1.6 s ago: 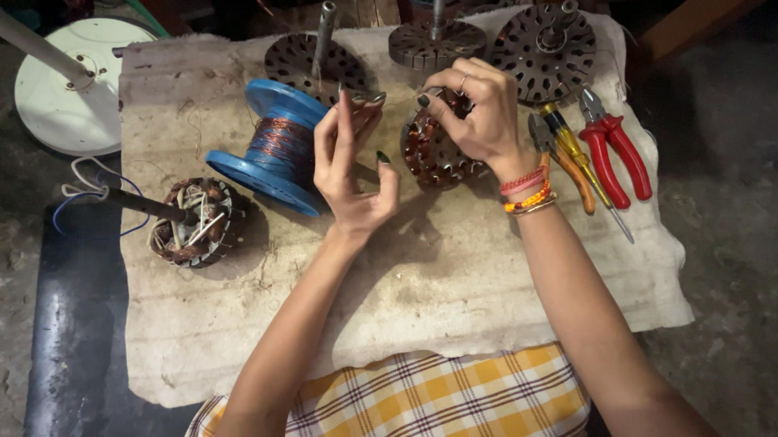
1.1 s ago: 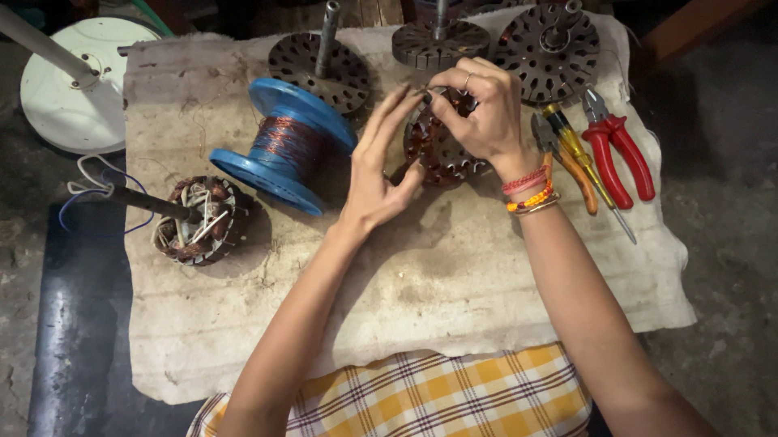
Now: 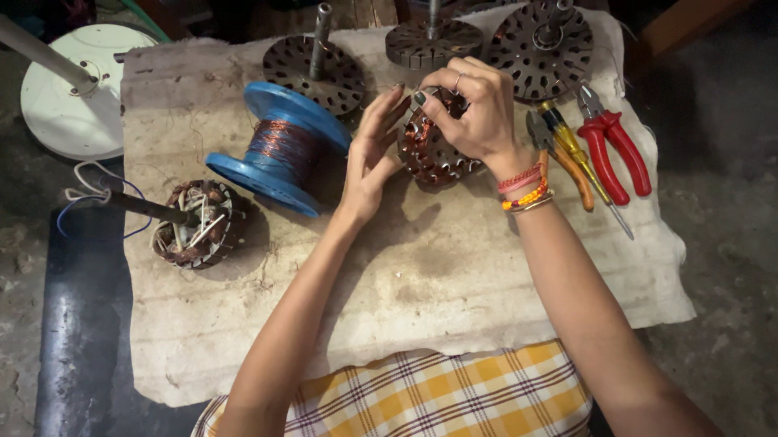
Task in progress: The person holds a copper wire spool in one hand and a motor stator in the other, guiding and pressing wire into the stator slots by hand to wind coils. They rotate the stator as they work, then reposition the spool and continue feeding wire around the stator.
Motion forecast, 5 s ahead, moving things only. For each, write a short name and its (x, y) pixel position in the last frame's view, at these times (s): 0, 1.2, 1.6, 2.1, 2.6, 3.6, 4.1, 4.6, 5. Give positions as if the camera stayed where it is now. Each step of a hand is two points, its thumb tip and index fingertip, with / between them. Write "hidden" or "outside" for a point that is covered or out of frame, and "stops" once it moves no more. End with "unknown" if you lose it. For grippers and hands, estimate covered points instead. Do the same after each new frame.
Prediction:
left hand: (400, 157)/(398, 88) (395, 152)/(402, 113) (387, 160)/(386, 96) (388, 156)/(376, 91) (407, 159)/(395, 98) (418, 177)/(419, 90) (400, 154)/(358, 78) (392, 142)/(360, 89) (382, 139)/(335, 89)
right hand: (419, 97)/(431, 89) (431, 94)/(432, 88) (437, 107)/(434, 90) (435, 110)/(432, 89) (426, 94)/(432, 87) (424, 98)/(430, 87) (433, 93)/(433, 88) (433, 96)/(433, 89) (426, 108)/(433, 92)

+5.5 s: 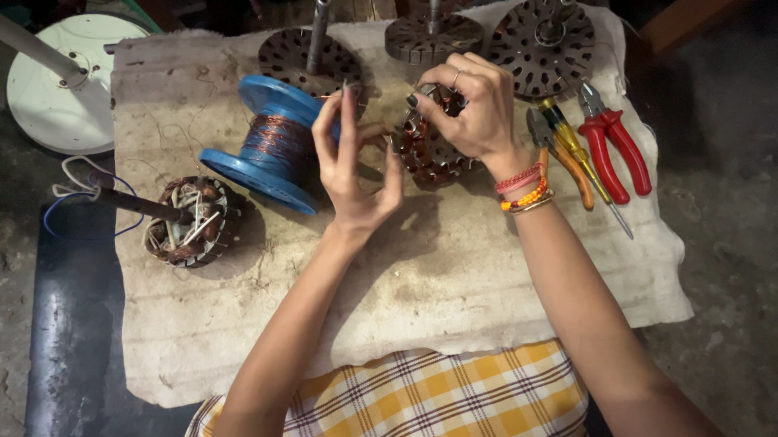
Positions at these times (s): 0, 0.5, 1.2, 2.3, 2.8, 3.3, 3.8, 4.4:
left hand: (381, 143)/(348, 92) (395, 155)/(371, 96) (423, 167)/(403, 88) (383, 137)/(381, 99) (379, 134)/(374, 130) (388, 137)/(393, 128) (372, 128)/(381, 126) (408, 162)/(429, 130)
right hand: (411, 97)/(428, 87) (415, 92)/(430, 85) (419, 92)/(428, 83) (426, 88)/(432, 82) (429, 88)/(434, 83) (432, 90)/(433, 83) (433, 95)/(432, 87) (419, 90)/(430, 86)

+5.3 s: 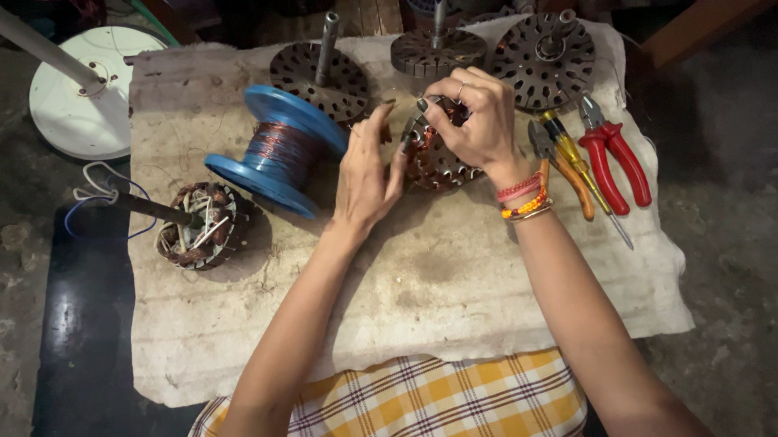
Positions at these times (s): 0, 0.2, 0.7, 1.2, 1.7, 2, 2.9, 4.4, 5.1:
slotted stator with copper coils and white slot liners: (442, 146) (442, 146) (443, 146) (444, 145) (443, 147) (447, 146) (476, 137) (463, 132) (491, 130)
left hand: (399, 146)/(384, 105) (385, 155)/(386, 121) (384, 140)/(381, 116) (389, 139)/(379, 109) (361, 135)/(357, 120) (366, 145)/(370, 145) (451, 229)/(452, 214) (443, 211)/(435, 211) (443, 210)/(437, 205)
right hand: (422, 102)/(432, 98) (424, 102)/(433, 99) (429, 101)/(435, 98) (430, 100)/(436, 97) (440, 101)/(438, 95) (446, 89)/(446, 92) (507, 50)/(504, 90) (478, 63)/(489, 87) (505, 53)/(521, 91)

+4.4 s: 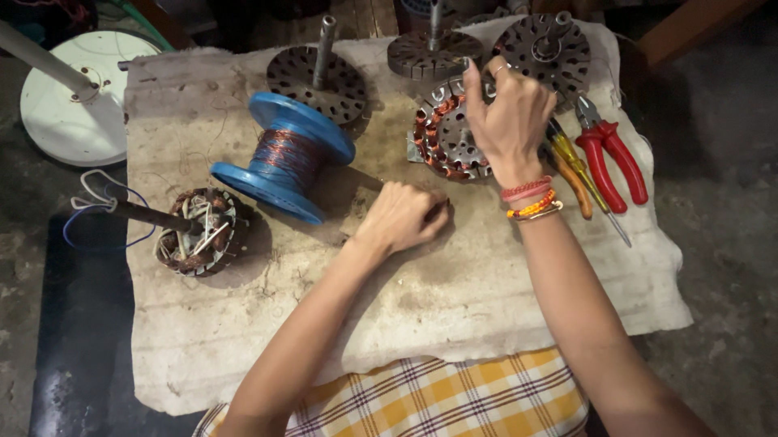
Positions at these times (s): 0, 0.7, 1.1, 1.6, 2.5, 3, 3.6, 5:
slotted stator with copper coils and white slot liners: (461, 132) (488, 130) (493, 125) stops
left hand: (441, 211)/(433, 211) (441, 211)/(435, 206) (453, 222)/(447, 208) (450, 202)/(447, 188) (415, 166)/(384, 93) (428, 119)/(422, 104) (468, 115)/(484, 98) outside
right hand: (473, 64)/(485, 87) (500, 53)/(516, 91) (398, 124)/(401, 107) (434, 112)/(416, 106) (769, 68)/(750, 45) (470, 246)/(456, 245) (515, 185)/(490, 178) (483, 231)/(471, 227)

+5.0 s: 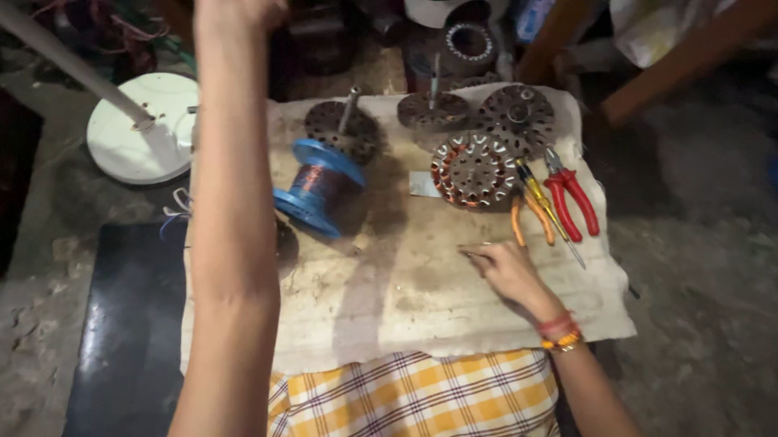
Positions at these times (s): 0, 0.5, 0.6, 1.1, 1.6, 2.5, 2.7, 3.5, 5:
blue spool of copper wire: (319, 186) (319, 186) (319, 186) (319, 186) (304, 171) (312, 173) (313, 173) (327, 200) (332, 181)
left hand: outside (489, 222)/(507, 245) (502, 244)/(514, 266) (406, 236)/(384, 214) (335, 164)/(291, 132) (338, 182)/(306, 148) (340, 183)/(302, 145) (313, 233)/(313, 226) (313, 210)/(286, 157)
right hand: (475, 255)/(466, 251) (452, 168)/(434, 152) (422, 176)/(411, 155) (478, 199)/(471, 194) (486, 254)/(476, 250) (368, 195)/(371, 167) (374, 201)/(364, 192) (371, 214)/(367, 206) (376, 213)/(365, 209)

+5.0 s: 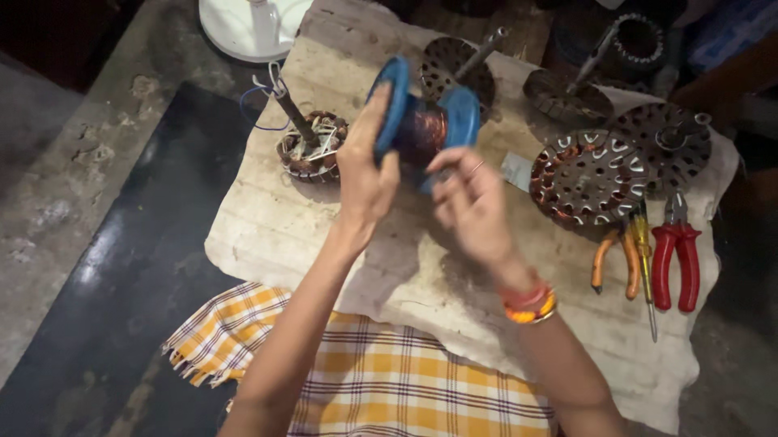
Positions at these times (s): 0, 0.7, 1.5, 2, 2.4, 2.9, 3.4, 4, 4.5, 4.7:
blue spool of copper wire: (423, 126) (431, 204) (433, 199) (469, 135) (484, 51) (468, 156) (451, 179) (477, 146) (468, 137) (469, 128)
left hand: (384, 150)/(383, 84) (392, 192)/(425, 149) (387, 186)/(412, 154) (429, 148)/(467, 87) (427, 64)/(433, 36) (424, 136)/(451, 113) (426, 150)/(457, 134) (443, 140)/(461, 105) (432, 132)/(433, 129) (422, 123)/(441, 130)
right hand: (445, 182)/(435, 173) (485, 182)/(475, 175) (487, 194)/(478, 193) (507, 175)/(489, 166) (468, 186)/(444, 183) (519, 178)/(503, 175) (502, 189)/(483, 193) (437, 203)/(417, 183) (432, 211)/(422, 191) (448, 217)/(436, 192)

